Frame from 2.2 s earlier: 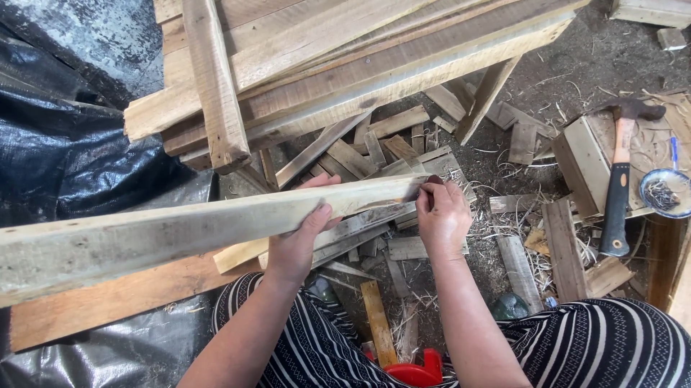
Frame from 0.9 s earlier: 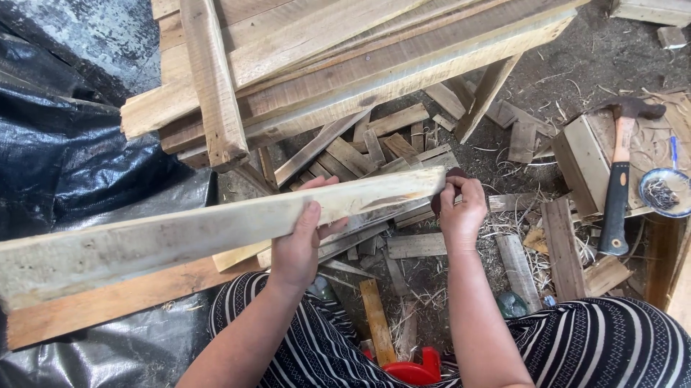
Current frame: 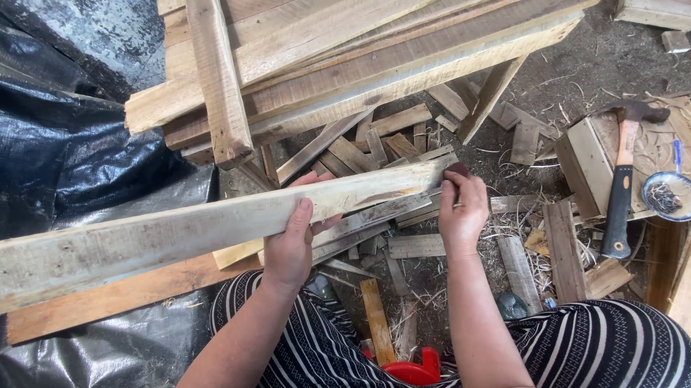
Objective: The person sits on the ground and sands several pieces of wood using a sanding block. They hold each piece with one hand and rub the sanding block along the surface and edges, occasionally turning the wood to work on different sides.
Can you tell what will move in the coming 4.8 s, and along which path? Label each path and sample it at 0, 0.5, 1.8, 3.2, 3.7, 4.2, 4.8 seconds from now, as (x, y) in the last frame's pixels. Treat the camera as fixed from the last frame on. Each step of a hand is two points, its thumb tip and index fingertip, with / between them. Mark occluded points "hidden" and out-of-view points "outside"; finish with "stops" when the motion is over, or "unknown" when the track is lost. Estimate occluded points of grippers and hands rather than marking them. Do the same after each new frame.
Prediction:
long reddish-brown plank with pale edges: (254, 219) (248, 228) (263, 224) (266, 218) (264, 206) (262, 208) (269, 206)
maroon sandpaper piece: (456, 176) (436, 181) (437, 182) (429, 173) (462, 178) (406, 203) (417, 208)
left hand: (303, 199)/(314, 175) (319, 203)/(326, 178) (347, 206)/(343, 184) (330, 232)/(320, 166) (275, 185)/(301, 175) (281, 186)/(292, 183) (280, 185)/(294, 192)
right hand: (446, 182)/(446, 177) (424, 187)/(427, 187) (431, 194)/(431, 190) (464, 185)/(451, 167) (475, 178)/(471, 168) (415, 195)/(418, 185) (430, 186)/(432, 184)

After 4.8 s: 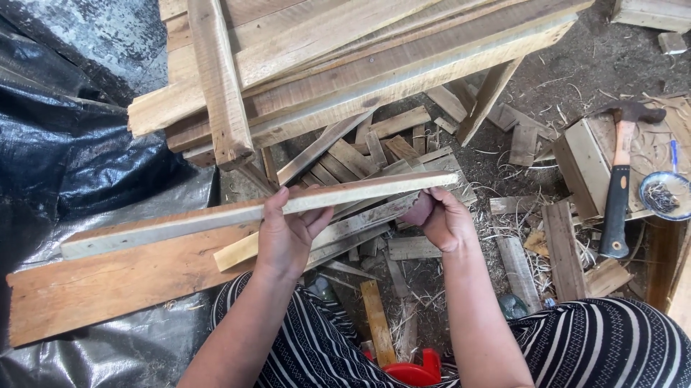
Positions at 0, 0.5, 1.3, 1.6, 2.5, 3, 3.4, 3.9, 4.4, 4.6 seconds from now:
long reddish-brown plank with pale edges: (270, 208) (274, 208) (271, 213) (282, 223) (279, 226) (262, 214) (253, 218) (254, 221) (259, 219) (259, 218)
maroon sandpaper piece: (417, 209) (420, 212) (411, 188) (359, 197) (393, 179) (473, 184) (451, 172) (439, 183) (457, 179) (442, 179)
left hand: (280, 187)/(295, 194) (285, 189)/(298, 192) (305, 192)/(307, 184) (330, 204)/(324, 185) (333, 223)/(329, 186) (306, 222)/(304, 175) (302, 226)/(304, 175) (315, 231)/(318, 177) (317, 229)/(320, 178) (319, 228)/(320, 176)
right hand: (429, 188)/(431, 186) (435, 196)/(434, 192) (414, 192)/(435, 164) (354, 216)/(344, 201) (392, 197)/(382, 186) (488, 181)/(484, 165) (444, 193)/(446, 181) (437, 198)/(438, 195) (458, 185)/(455, 184) (437, 194)/(434, 188)

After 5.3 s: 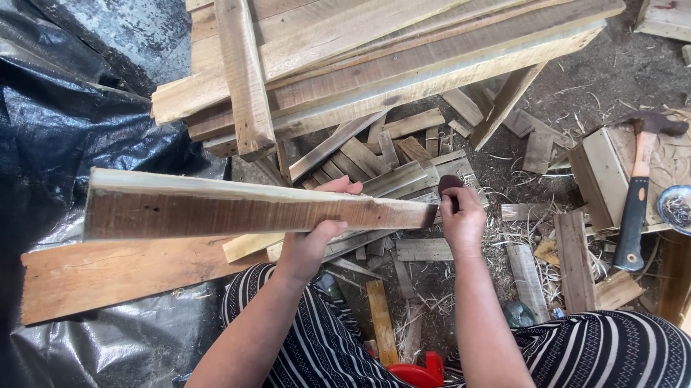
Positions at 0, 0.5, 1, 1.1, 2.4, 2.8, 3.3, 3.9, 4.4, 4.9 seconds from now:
long reddish-brown plank with pale edges: (286, 210) (285, 212) (268, 213) (274, 213) (272, 213) (276, 207) (286, 213) (287, 213) (272, 216) (332, 167)
maroon sandpaper piece: (450, 189) (384, 205) (435, 192) (424, 188) (441, 226) (414, 235) (471, 182) (445, 198) (416, 192) (391, 215)
left hand: (346, 224)/(348, 180) (347, 222)/(346, 180) (327, 216)/(323, 172) (332, 213)/(327, 170) (329, 214)/(302, 180) (338, 210)/(315, 189) (347, 202)/(320, 190) (314, 189)/(305, 195) (333, 201)/(315, 185) (356, 212)/(349, 195)
right hand: (446, 200)/(445, 196) (386, 212)/(385, 193) (444, 202)/(438, 189) (426, 203)/(421, 188) (449, 239)/(456, 226) (423, 245)/(427, 235) (464, 194)/(511, 178) (433, 187)/(438, 177) (415, 201)/(413, 189) (398, 212)/(394, 210)

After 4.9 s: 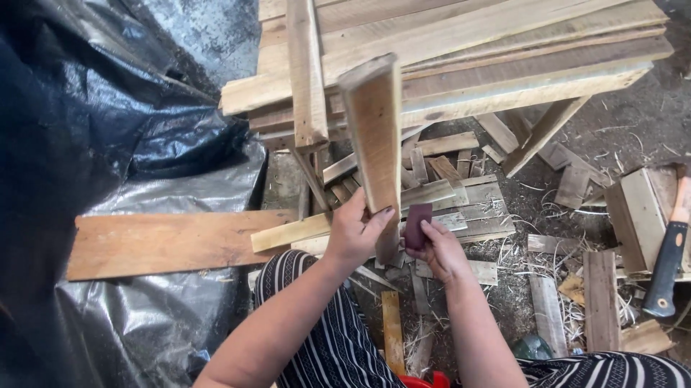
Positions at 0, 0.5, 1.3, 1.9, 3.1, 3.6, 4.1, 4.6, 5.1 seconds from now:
long reddish-brown plank with pale edges: (379, 162) (351, 161) (341, 103) (329, 86) (320, 105) stops
maroon sandpaper piece: (418, 225) (410, 237) (434, 210) (446, 207) (481, 202) (497, 217) (477, 223) (476, 223) (512, 225)
whitish plank with dark speckles: (399, 230) (399, 230) (399, 230) (399, 230) (399, 230) (399, 230) (399, 230) (357, 206) (383, 202)
left hand: (391, 210)/(386, 194) (388, 207)/(376, 178) (343, 155)/(342, 158) (341, 178)/(360, 164) (326, 168)/(331, 150) (315, 247)/(291, 224) (315, 260)/(307, 240) (317, 255)/(291, 245) (296, 234)/(289, 234)
right hand: (425, 222)/(421, 221) (417, 238)/(407, 232) (450, 210)/(438, 206) (462, 202)/(443, 202) (498, 202)/(488, 199) (504, 211)/(504, 211) (484, 219)/(483, 214) (483, 219)/(482, 215) (517, 218)/(523, 219)

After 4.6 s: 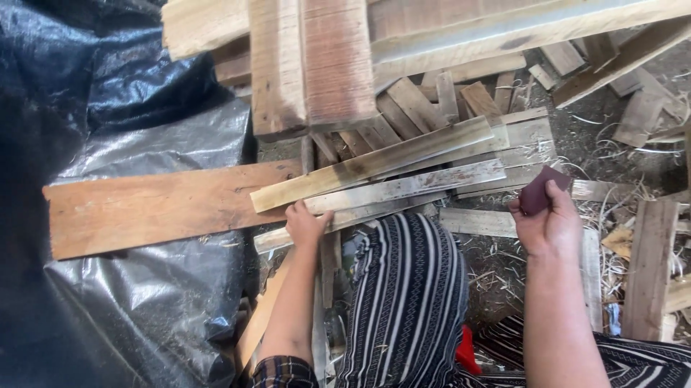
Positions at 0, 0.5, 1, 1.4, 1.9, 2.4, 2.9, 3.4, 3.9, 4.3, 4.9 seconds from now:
maroon sandpaper piece: (543, 190) (589, 191) (504, 153) (468, 175) (420, 180) (492, 204) (470, 207) (468, 207) (469, 213) (467, 216) (509, 193)
whitish plank with dark speckles: (402, 189) (412, 184) (539, 206) (519, 214) (526, 209) (539, 223) (514, 205) (498, 194) (494, 201) stops
left hand: (331, 213)/(300, 201) (306, 190)/(298, 190) (402, 119)/(406, 124) (398, 122)/(417, 106) (398, 126)/(433, 112) (438, 155)/(478, 134) (422, 127)/(459, 110) (417, 117)/(445, 106) (400, 109)/(437, 110) (412, 106)/(450, 116) (412, 108)/(454, 112)
right hand: (554, 185)/(550, 177) (597, 182)/(605, 183) (499, 182)/(489, 179) (475, 190)/(470, 164) (439, 217)/(423, 194) (461, 218)/(450, 195) (494, 220)/(504, 211) (468, 227)/(466, 223) (459, 236)/(460, 231) (459, 241)/(457, 236) (530, 192)/(534, 188)

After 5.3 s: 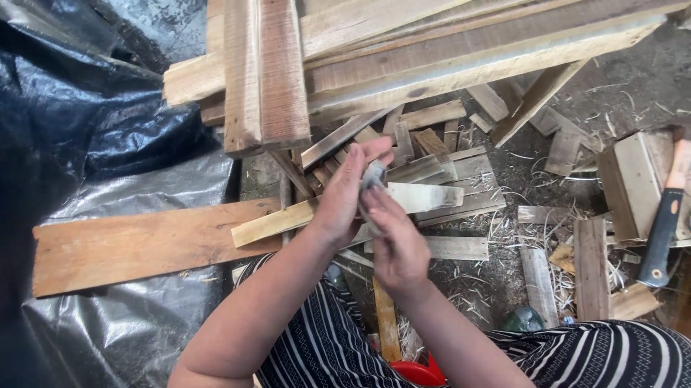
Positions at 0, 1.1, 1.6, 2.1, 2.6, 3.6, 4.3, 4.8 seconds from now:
maroon sandpaper piece: (374, 177) (441, 189) (414, 169) (408, 170) (402, 174) (430, 187) (447, 190) (419, 166)
whitish plank with dark speckles: (410, 197) (391, 198) (393, 186) (397, 187) (397, 183) (388, 178) (395, 178) (397, 194)
left hand: (354, 144)/(390, 137) (368, 176)/(352, 153) (367, 189)/(366, 165) (366, 194)/(365, 173) (368, 188)/(366, 166) (370, 176)/(353, 136) (360, 170)/(341, 112) (375, 199)/(397, 177)
right hand: (371, 223)/(365, 208) (438, 210)/(439, 197) (421, 195)/(418, 175) (412, 198)/(408, 174) (407, 201)/(400, 176) (442, 204)/(431, 195) (450, 206)/(445, 195) (430, 196)/(424, 176)

